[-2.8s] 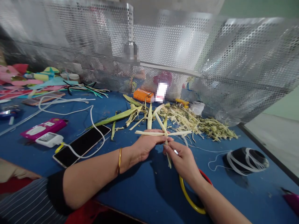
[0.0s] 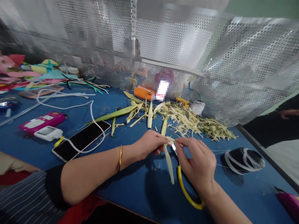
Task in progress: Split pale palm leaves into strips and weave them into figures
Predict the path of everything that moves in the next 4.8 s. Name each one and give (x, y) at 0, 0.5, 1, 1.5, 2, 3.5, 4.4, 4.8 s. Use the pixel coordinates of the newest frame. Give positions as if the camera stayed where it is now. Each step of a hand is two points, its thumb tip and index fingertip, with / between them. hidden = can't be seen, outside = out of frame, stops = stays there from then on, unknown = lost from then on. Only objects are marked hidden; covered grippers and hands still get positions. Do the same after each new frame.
woven pale palm leaf strips: (168, 141) (167, 136) (167, 135) (171, 138) (169, 137) (170, 139) stops
left hand: (170, 142)/(166, 149) (169, 140)/(171, 139) (172, 134)/(173, 137) (174, 140)/(177, 142) (171, 140)/(173, 139) (170, 139)/(170, 140) (168, 142)/(164, 139) (167, 142)/(166, 140)
right hand: (176, 144)/(174, 145) (173, 141)/(172, 143) (170, 142)/(168, 140) (176, 136)/(174, 140) (169, 135)/(170, 143) (173, 138)/(174, 143) (183, 132)/(178, 135) (174, 141)/(176, 148)

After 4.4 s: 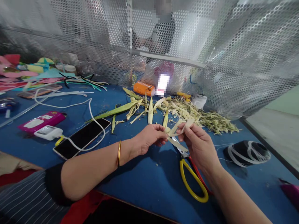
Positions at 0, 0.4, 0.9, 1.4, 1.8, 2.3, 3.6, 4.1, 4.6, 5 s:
woven pale palm leaf strips: (169, 134) (170, 135) (170, 135) (170, 135) (169, 135) (169, 135) (169, 137) (173, 144) (176, 154) (176, 156)
left hand: (169, 138)/(165, 134) (168, 138)/(167, 135) (168, 138)/(166, 135) (169, 139)/(167, 134) (169, 139)/(168, 136) (169, 139)/(168, 135) (173, 143)/(169, 132) (173, 150)/(175, 142) (178, 164)/(179, 164) (183, 167)/(178, 170)
right hand: (184, 127)/(180, 130) (175, 136)/(178, 143) (174, 134)/(176, 142) (174, 136)/(176, 143) (172, 137)/(174, 144) (173, 136)/(175, 143) (172, 136)/(173, 133) (171, 137)/(171, 140) (174, 131)/(176, 140) (173, 133)/(175, 141)

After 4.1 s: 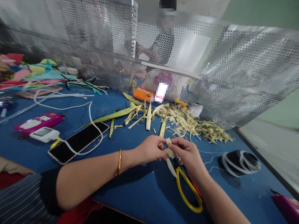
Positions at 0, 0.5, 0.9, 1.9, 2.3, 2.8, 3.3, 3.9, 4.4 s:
woven pale palm leaf strips: (170, 151) (172, 161) (173, 163) (169, 146) (163, 136) stops
left hand: (170, 157)/(172, 149) (174, 171)/(175, 172) (179, 175)/(174, 178) (177, 152)/(168, 156) (171, 139)/(164, 144) (171, 142)/(168, 141) (170, 138)/(166, 137) stops
right hand: (168, 143)/(168, 147) (171, 138)/(173, 147) (170, 140)/(172, 148) (174, 136)/(172, 140) (169, 142)/(169, 147) (164, 145)/(166, 149) (165, 148)/(171, 156) (162, 146)/(162, 158) (170, 141)/(170, 138)

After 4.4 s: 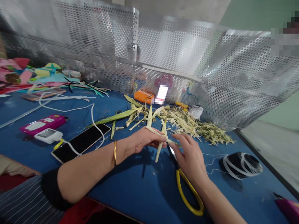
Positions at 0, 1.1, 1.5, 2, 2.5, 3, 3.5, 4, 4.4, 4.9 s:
woven pale palm leaf strips: (164, 138) (164, 138) (165, 145) (169, 158) (170, 162) (169, 153) (169, 149) (169, 142) (167, 136) (166, 136)
left hand: (170, 140)/(167, 141) (169, 136)/(163, 142) (176, 142)/(166, 150) (180, 153)/(175, 164) (181, 162)/(175, 175) (178, 144)/(176, 157) (174, 149)/(173, 156) (172, 139)/(173, 146) (174, 140)/(172, 140) (174, 139)/(172, 138)
right hand: (171, 143)/(171, 140) (166, 146)/(166, 158) (172, 139)/(172, 144) (175, 139)/(174, 138) (170, 142)/(174, 150) (186, 132)/(183, 132) (174, 140)/(173, 145) (193, 132)/(191, 132) (164, 145)/(165, 155) (164, 146)/(169, 157)

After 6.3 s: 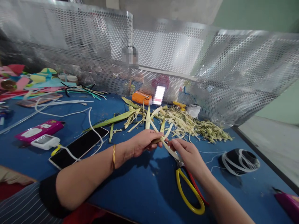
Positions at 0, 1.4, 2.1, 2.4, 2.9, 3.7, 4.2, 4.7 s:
woven pale palm leaf strips: (163, 140) (163, 142) (165, 140) (167, 140) (168, 143) (163, 141) (165, 147) (166, 147)
left hand: (168, 133)/(165, 144) (169, 141)/(165, 145) (168, 136)/(168, 140) (170, 139)/(173, 139) (170, 142)/(171, 143) (166, 142)/(166, 140) (171, 147)/(170, 150) (169, 143)/(170, 149)
right hand: (170, 140)/(169, 151) (167, 146)/(169, 154) (169, 142)/(166, 140) (173, 143)/(166, 144) (174, 145)/(167, 146) (166, 152)/(159, 155) (170, 139)/(169, 143) (174, 137)/(172, 142)

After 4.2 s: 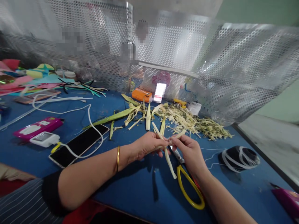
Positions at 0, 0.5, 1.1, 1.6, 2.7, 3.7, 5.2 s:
woven pale palm leaf strips: (166, 144) (167, 144) (164, 139) (166, 153) (169, 145) (163, 134) (165, 140)
left hand: (173, 144)/(171, 147) (170, 141)/(171, 146) (166, 139)/(166, 137) (174, 159)/(169, 167) (174, 143)/(173, 151) (169, 137)/(169, 135) (166, 139)/(165, 138)
right hand: (171, 137)/(170, 140) (176, 134)/(173, 140) (167, 146)/(169, 156) (165, 146)/(165, 148) (171, 137)/(171, 144) (160, 143)/(158, 154) (168, 145)/(168, 156)

